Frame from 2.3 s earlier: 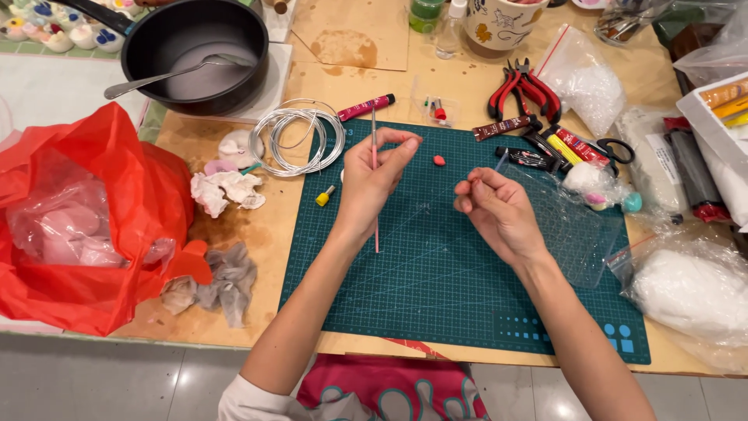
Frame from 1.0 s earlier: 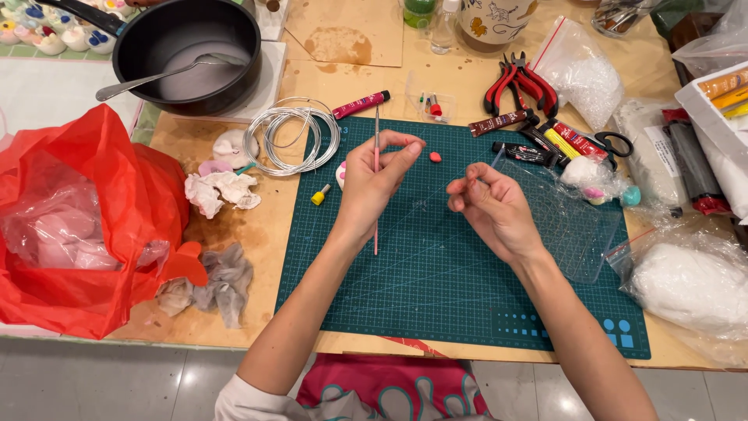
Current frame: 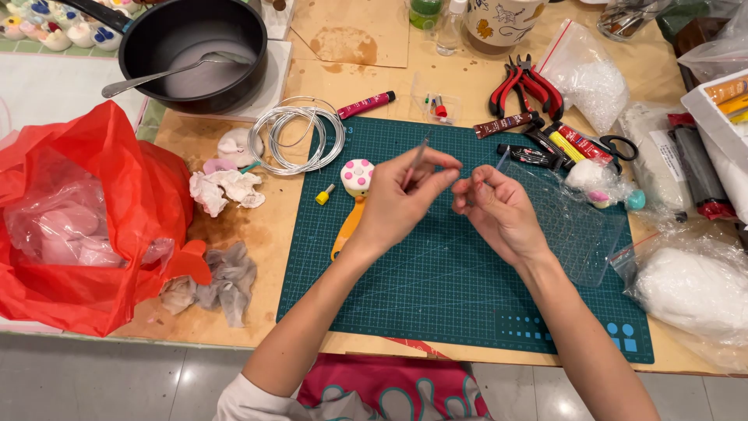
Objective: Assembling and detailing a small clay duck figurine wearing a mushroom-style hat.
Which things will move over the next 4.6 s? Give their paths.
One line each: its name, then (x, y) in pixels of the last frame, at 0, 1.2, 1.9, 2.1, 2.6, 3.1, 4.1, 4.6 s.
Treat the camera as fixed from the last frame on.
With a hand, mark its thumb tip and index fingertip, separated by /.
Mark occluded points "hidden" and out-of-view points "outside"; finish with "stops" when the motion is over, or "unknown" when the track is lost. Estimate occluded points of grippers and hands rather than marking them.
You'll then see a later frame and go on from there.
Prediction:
thin pink sculpting tool with metal tip: (413, 167) (439, 204) (434, 201) (434, 201) stops
left hand: (451, 174)/(454, 166) (465, 201)/(470, 187) (467, 200)/(469, 192) (467, 200)/(469, 192) (466, 199)/(466, 191) (466, 200)/(468, 193) (460, 196)/(461, 188) (458, 195)/(458, 186)

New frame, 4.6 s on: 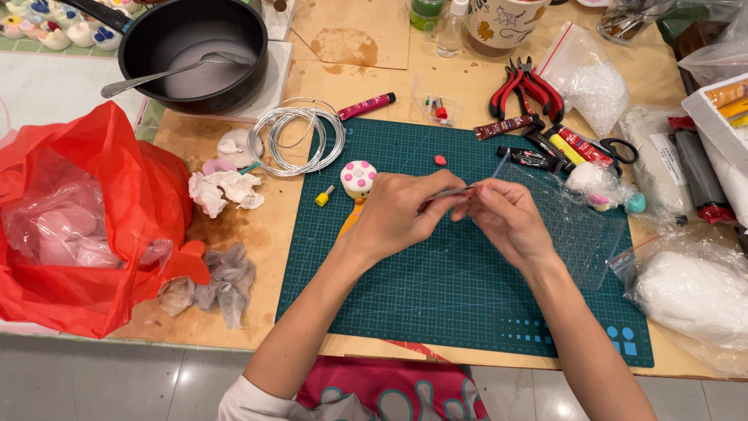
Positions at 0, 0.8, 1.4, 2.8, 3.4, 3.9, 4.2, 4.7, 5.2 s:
thin pink sculpting tool with metal tip: (434, 198) (450, 194) (454, 198) (435, 207) (514, 258) (501, 264) (482, 277) (474, 272) (486, 256)
tiny red clay piece: (473, 189) (487, 183) (499, 177) hidden hidden hidden hidden (436, 249) (441, 272)
left hand: (460, 197)/(460, 188) (467, 190)/(464, 189) (474, 196)/(470, 195) (453, 168)/(458, 165) (421, 225)/(420, 223) (429, 224)/(426, 222) (432, 238)/(435, 233) (431, 253)/(431, 248) (432, 279)/(433, 274)
right hand: (483, 191)/(466, 193) (516, 175)/(503, 174) (512, 176)/(499, 177) (469, 187)/(454, 174) (504, 233)/(486, 224) (487, 239)/(470, 231) (465, 243)/(447, 246) (448, 254)/(437, 250) (453, 273)/(447, 264)

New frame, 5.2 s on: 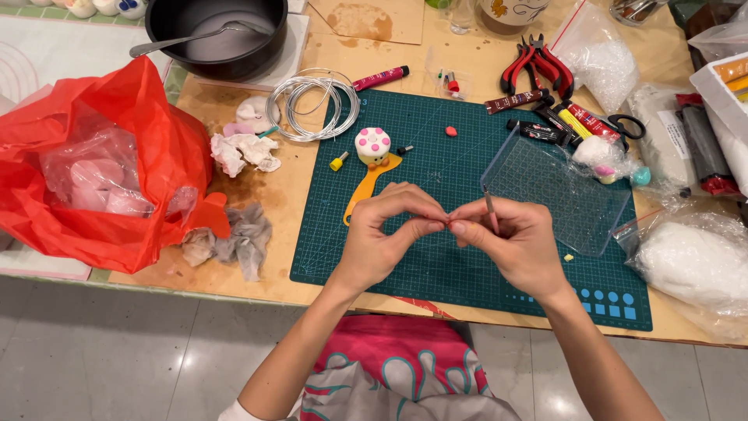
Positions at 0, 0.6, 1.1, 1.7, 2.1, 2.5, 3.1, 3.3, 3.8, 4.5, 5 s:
thin pink sculpting tool with metal tip: (491, 212) (487, 227) (490, 224) (489, 223) (481, 228) (444, 229) (455, 190) (450, 197) stops
yellow clay duck with pink-dotted white hat: (373, 146) (373, 146) (373, 146) (373, 146) (373, 146) (373, 146) (373, 146) (373, 146) (373, 146) (361, 152) (358, 156)
tiny red clay piece: (448, 223) (447, 224) (447, 218) (441, 210) hidden hidden hidden hidden hidden hidden hidden
left hand: (439, 226)/(441, 221) (441, 225)/(439, 222) (439, 220)/(438, 217) (434, 222)/(435, 209) (425, 216)/(430, 205) (404, 216)/(407, 200) (313, 199)/(324, 213) (311, 196)/(312, 196) (303, 209)/(303, 206) (285, 201)/(301, 209) (304, 206)/(306, 204)
right hand: (459, 227)/(454, 219) (456, 227)/(451, 220) (459, 224)/(449, 210) (460, 219)/(453, 216) (469, 214)/(459, 220) (426, 207)/(418, 215) (429, 192)/(431, 168) (412, 188)/(424, 151) (372, 176)/(379, 128) (372, 166)/(370, 134) (366, 168)/(355, 140)

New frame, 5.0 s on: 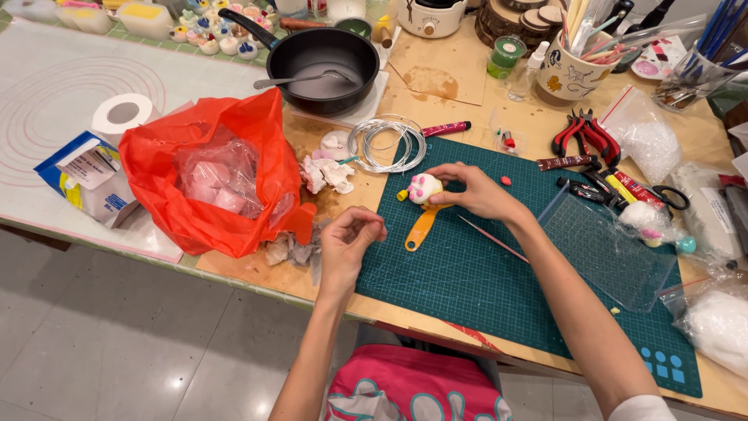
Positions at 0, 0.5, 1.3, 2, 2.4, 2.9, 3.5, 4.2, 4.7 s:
yellow clay duck with pink-dotted white hat: (425, 189) (524, 167) (541, 174) (553, 172) (558, 169) (558, 169) (545, 172) stops
left hand: (380, 222)/(379, 221) (466, 177)/(473, 176) (516, 180)/(502, 172) (513, 184)/(518, 175) (508, 180)/(520, 168) (503, 180)/(517, 168) (501, 184)/(509, 174) (501, 176)/(500, 173) (499, 177)/(498, 175)
right hand: (431, 201)/(422, 177) (550, 171)/(508, 162) (566, 183)/(523, 171) (580, 183)/(532, 168) (585, 179)/(535, 165) (585, 180)/(538, 167) (571, 178)/(524, 168) (573, 178)/(527, 169) (570, 177)/(529, 164)

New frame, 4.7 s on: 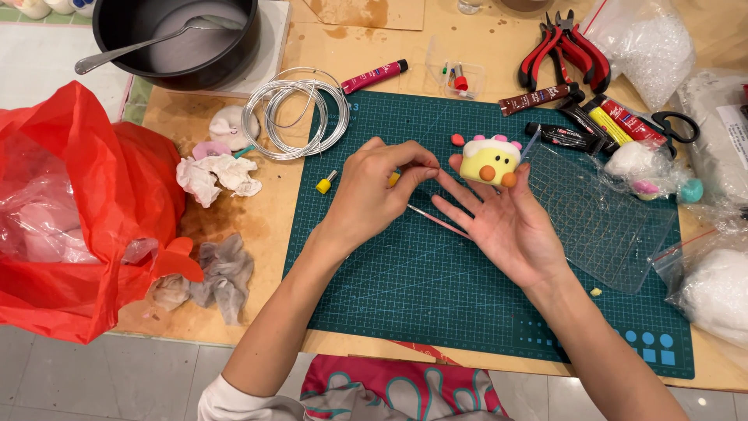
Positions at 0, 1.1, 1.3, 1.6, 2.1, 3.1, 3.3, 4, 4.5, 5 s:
yellow clay duck with pink-dotted white hat: (491, 161) (492, 159) (492, 159) (491, 159) (491, 162) (472, 176) stops
left hand: (432, 173)/(431, 169) (436, 176)/(431, 171) (435, 175)/(431, 171) (433, 177)/(427, 171) (430, 172)/(427, 170) (456, 183)/(450, 177) (455, 184)/(451, 176) (454, 180)/(446, 174) stops
right hand: (527, 164)/(475, 140) (529, 160)/(472, 143) (530, 160)/(471, 143) (529, 161)/(472, 144) (528, 164)/(470, 144) (485, 186)/(465, 160) (484, 186)/(466, 160) (480, 190)/(472, 157) (478, 189)/(474, 157) (480, 190)/(468, 165)

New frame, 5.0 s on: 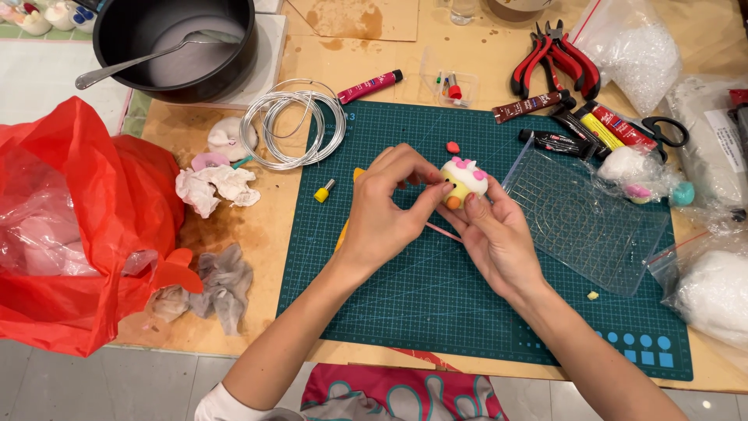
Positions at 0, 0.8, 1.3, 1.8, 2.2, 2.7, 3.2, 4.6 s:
tiny red clay piece: (454, 186) (460, 189) (463, 193) (466, 196) (469, 199) stops
left hand: (446, 186)/(435, 181) (450, 196)/(447, 185) (452, 206)/(453, 193) (455, 205)/(452, 194) (451, 191)/(440, 146) (466, 203)/(440, 136) (464, 203)/(442, 137) (462, 198)/(444, 140)
right hand: (473, 195)/(461, 171) (490, 196)/(459, 172) (488, 199)/(467, 168) (486, 198)/(465, 169) (500, 190)/(462, 159) (501, 183)/(476, 150) (496, 186)/(472, 152) (502, 187)/(474, 155)

